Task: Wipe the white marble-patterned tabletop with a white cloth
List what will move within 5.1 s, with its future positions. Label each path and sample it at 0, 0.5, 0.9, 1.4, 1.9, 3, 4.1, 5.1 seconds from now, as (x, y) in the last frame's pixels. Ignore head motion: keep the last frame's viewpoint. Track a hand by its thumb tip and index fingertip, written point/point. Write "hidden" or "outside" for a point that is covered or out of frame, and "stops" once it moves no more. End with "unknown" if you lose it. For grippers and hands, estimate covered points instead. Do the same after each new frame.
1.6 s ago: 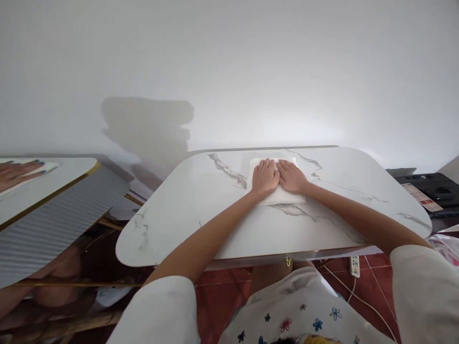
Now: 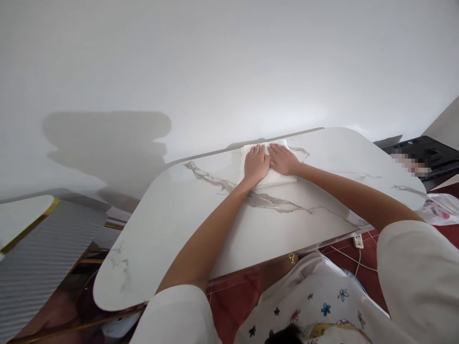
folded white cloth: (268, 162) (270, 196) (275, 220) (286, 189) (270, 158) (277, 147) (291, 206) (289, 158)
left hand: (265, 155)/(265, 145) (265, 186)/(265, 172) (270, 210)/(267, 190) (280, 178)/(280, 166) (267, 150)/(269, 142) (276, 140)/(277, 135) (287, 195)/(283, 178) (289, 149)/(286, 143)
right hand: (268, 160)/(268, 148) (269, 192)/(267, 174) (274, 216)/(270, 193) (283, 185)/(279, 167) (270, 154)/(267, 142) (278, 142)/(277, 134) (292, 199)/(284, 180) (290, 154)/(284, 143)

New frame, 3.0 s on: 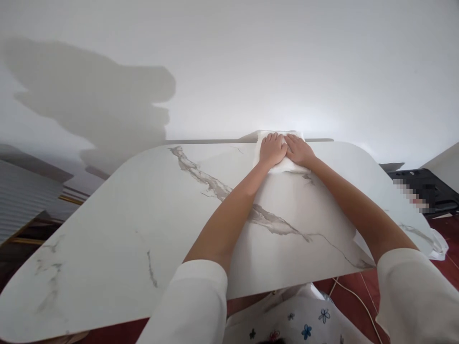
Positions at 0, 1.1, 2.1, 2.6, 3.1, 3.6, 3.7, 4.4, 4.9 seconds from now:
folded white cloth: (281, 152) (287, 227) (293, 167) (284, 153) (296, 150) (302, 168) (303, 171) (306, 217) (318, 228)
left hand: (283, 144)/(285, 139) (285, 213)/(284, 191) (295, 158)/(293, 150) (286, 143)/(285, 139) (301, 143)/(297, 137) (305, 159)/(302, 150) (307, 165)/(303, 154) (309, 205)/(301, 185) (323, 215)/(313, 192)
right hand: (284, 147)/(284, 137) (290, 220)/(285, 194) (295, 164)/(291, 149) (285, 147)/(283, 137) (299, 149)/(296, 137) (303, 165)/(300, 150) (305, 171)/(301, 155) (308, 213)/(300, 188) (323, 224)/(312, 197)

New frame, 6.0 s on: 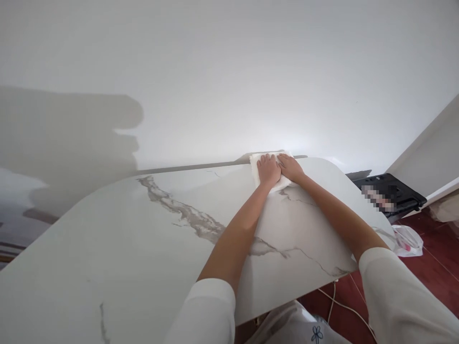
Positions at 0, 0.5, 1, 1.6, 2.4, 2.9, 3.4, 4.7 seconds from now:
folded white cloth: (273, 170) (281, 170) (286, 186) (298, 243) (289, 187) (277, 172) (290, 168) (316, 232)
left hand: (275, 161)/(275, 157) (286, 162)/(283, 156) (289, 178)/(286, 169) (301, 237)/(299, 214) (295, 181)/(294, 172) (282, 167)/(281, 159) (298, 163)/(296, 156) (324, 228)/(316, 207)
right hand: (279, 163)/(276, 158) (290, 163)/(285, 157) (293, 179)/(288, 169) (305, 231)/(296, 212) (297, 180)/(292, 171) (282, 165)/(278, 159) (298, 161)/(294, 155) (322, 221)/(314, 203)

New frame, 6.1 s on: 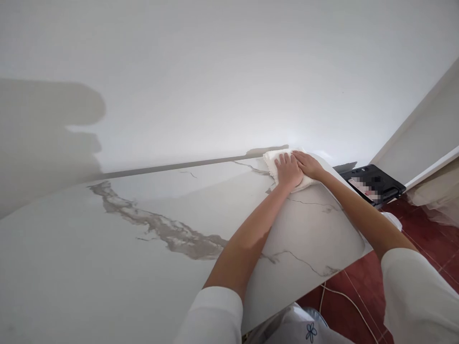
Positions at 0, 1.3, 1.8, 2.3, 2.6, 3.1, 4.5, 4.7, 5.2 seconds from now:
folded white cloth: (289, 170) (314, 191) (330, 220) (339, 212) (319, 187) (295, 166) (338, 195) (349, 211) (306, 247)
left hand: (297, 164)/(292, 155) (323, 188)/(316, 175) (342, 220)/(331, 197) (353, 210)/(342, 190) (329, 185)/(321, 172) (302, 161)/(298, 153) (348, 193)/(341, 180) (358, 208)/(350, 190) (313, 248)/(308, 221)
right hand: (295, 161)/(290, 154) (320, 184)/(313, 172) (337, 211)/(326, 195) (345, 202)/(335, 187) (325, 180)/(317, 170) (300, 158)/(295, 151) (346, 191)/(338, 178) (354, 205)/(345, 188) (312, 237)/(305, 212)

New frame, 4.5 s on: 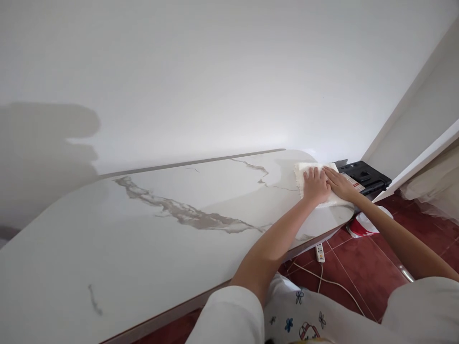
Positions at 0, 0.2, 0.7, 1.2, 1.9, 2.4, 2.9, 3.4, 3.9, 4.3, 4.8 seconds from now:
folded white cloth: (321, 184) (329, 197) (288, 224) (131, 278) (20, 287) (64, 224) (90, 198) (109, 192) (96, 212) (70, 251) (24, 318)
left hand: (327, 182)/(323, 171) (334, 193)/(329, 179) (292, 223)/(290, 203) (120, 280)/(142, 243) outside/(32, 248) (46, 217)/(74, 200) (82, 188)/(95, 175) (107, 183)/(118, 171) (97, 203)/(113, 187) (69, 240)/(92, 215) (25, 302)/(57, 259)
right hand: (327, 181)/(321, 171) (333, 192)/(326, 178) (292, 215)/(288, 196) (130, 269)/(141, 231) outside/(36, 243) (47, 218)/(73, 196) (83, 190)/(100, 174) (109, 185)/(122, 170) (98, 207)/(117, 187) (68, 246)/(93, 216) (21, 314)/(58, 264)

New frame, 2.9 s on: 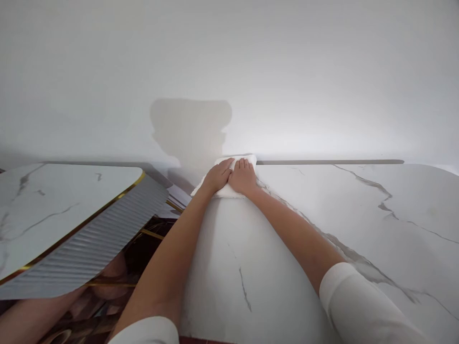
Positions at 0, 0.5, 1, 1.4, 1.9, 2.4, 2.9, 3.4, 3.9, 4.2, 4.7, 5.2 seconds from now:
folded white cloth: (232, 177) (242, 175) (238, 191) (229, 220) (214, 265) (239, 241) (247, 193) (257, 175) (266, 179) (262, 196) (249, 250) (258, 259)
left hand: (229, 168)/(234, 159) (242, 168)/(247, 159) (239, 184)/(246, 173) (230, 212)/(239, 194) (215, 254)/(227, 226) (238, 231)/(246, 210) (246, 185)/(251, 174) (254, 167)/(259, 159) (263, 172)/(269, 164) (258, 188)/(267, 177) (248, 239)/(260, 218) (256, 247)/(264, 222)
right hand: (232, 171)/(239, 160) (245, 171)/(251, 159) (242, 189)/(250, 174) (232, 218)/(242, 197) (216, 264)/(229, 231) (239, 246)/(248, 217) (247, 191)/(254, 176) (257, 171)/(261, 161) (265, 177)/(270, 164) (262, 194)/(267, 179) (248, 251)/(258, 221) (258, 261)/(264, 228)

